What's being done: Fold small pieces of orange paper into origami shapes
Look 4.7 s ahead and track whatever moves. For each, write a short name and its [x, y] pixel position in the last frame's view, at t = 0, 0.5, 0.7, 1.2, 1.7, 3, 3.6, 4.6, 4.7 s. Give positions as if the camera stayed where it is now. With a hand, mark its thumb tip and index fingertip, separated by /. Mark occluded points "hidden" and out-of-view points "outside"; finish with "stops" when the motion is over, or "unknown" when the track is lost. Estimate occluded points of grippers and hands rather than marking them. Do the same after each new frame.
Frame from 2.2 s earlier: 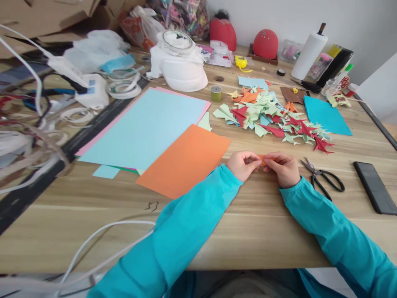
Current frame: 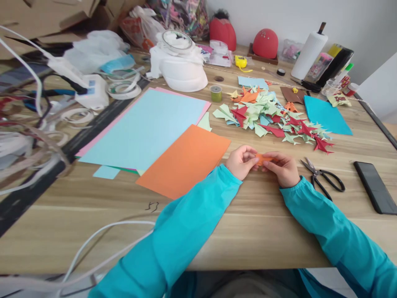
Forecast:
left hand: [262, 159]/[257, 154] [261, 155]/[256, 153] [265, 163]/[257, 154] [264, 162]/[256, 153] [270, 158]/[262, 151] [266, 163]/[261, 154] [276, 167]/[270, 159] [263, 154]/[252, 154] [266, 155]/[254, 146]
right hand: [263, 163]/[262, 156] [263, 164]/[264, 157] [262, 165]/[263, 156] [264, 165]/[264, 156] [267, 162]/[267, 154] [268, 168]/[265, 157] [264, 172]/[255, 157] [268, 166]/[267, 161] [270, 162]/[267, 161]

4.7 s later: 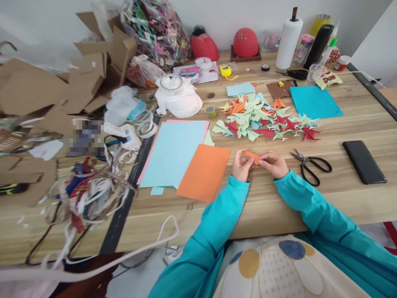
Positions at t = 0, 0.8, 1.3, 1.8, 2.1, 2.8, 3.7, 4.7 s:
left hand: [255, 157]/[247, 150] [260, 162]/[258, 158] stops

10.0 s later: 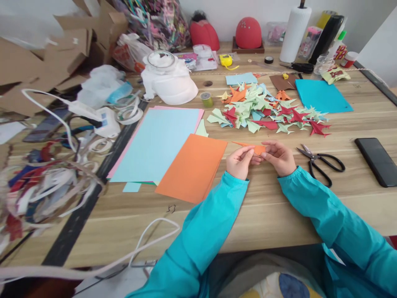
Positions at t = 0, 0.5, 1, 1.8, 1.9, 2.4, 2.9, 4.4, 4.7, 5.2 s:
small orange origami paper plane: [255, 149] [252, 149] [251, 153] [254, 150] [254, 150] [253, 149] [254, 151] [262, 146] [261, 145] [269, 148]
left hand: [256, 150]/[255, 147] [251, 146]/[231, 134] [255, 151]/[248, 143] [265, 159]/[256, 146] [265, 159]/[256, 146] [263, 157]/[255, 146] [265, 157]/[256, 148] [258, 151]/[255, 150] [256, 150]/[253, 148] [261, 154]/[260, 149]
right hand: [262, 155]/[262, 144] [259, 157]/[262, 141] [260, 156]/[260, 159] [261, 152]/[263, 155] [261, 152]/[262, 155] [261, 153]/[262, 155] [260, 154]/[261, 154] [264, 151]/[272, 149] [262, 152]/[268, 152] [258, 157]/[259, 156]

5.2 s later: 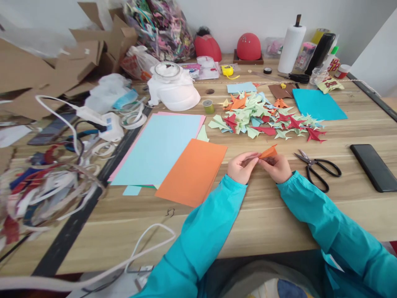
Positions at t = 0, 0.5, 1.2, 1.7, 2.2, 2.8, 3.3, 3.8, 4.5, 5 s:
small orange origami paper plane: [267, 153] [268, 154] [268, 159] [265, 165] [263, 171] [259, 174] [266, 166] [268, 165] [276, 152] [271, 150]
left hand: [260, 158]/[259, 154] [262, 161]/[261, 156] [258, 156]/[255, 151] [256, 159]/[255, 153] [259, 162]/[258, 150] [257, 157]/[261, 159] [256, 156]/[258, 154] [256, 156]/[255, 153] [271, 168]/[265, 163] [267, 164]/[265, 164]
right hand: [257, 162]/[257, 161] [260, 160]/[265, 156] [273, 166]/[267, 162] [274, 173]/[261, 165] [271, 178]/[260, 172] [269, 181]/[257, 175] [273, 174]/[263, 168] [274, 171]/[264, 165] [275, 160]/[275, 154] [267, 159]/[270, 155]

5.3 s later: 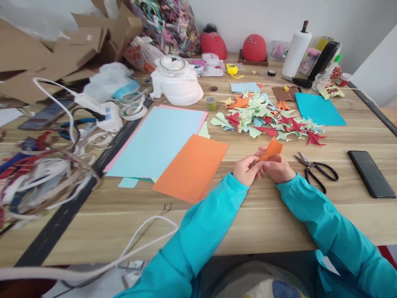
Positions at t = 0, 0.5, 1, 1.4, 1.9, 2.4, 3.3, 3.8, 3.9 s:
small orange origami paper plane: [271, 151] [275, 154] [279, 153] [282, 151] [283, 149] [268, 145] [269, 150] [321, 152] [329, 152]
left hand: [266, 162]/[263, 166] [268, 164]/[263, 172] [268, 165]/[267, 170] [268, 165]/[267, 170] [267, 166]/[265, 165] [265, 160]/[260, 156] [258, 164]/[265, 158] [251, 157]/[255, 150] [251, 157]/[255, 151]
right hand: [265, 164]/[262, 151] [263, 163]/[262, 160] [266, 158]/[266, 159] [272, 154]/[270, 156] [275, 150]/[273, 155] [269, 154]/[270, 151] [264, 161]/[265, 158] [330, 158]/[312, 157] [337, 160]/[318, 159]

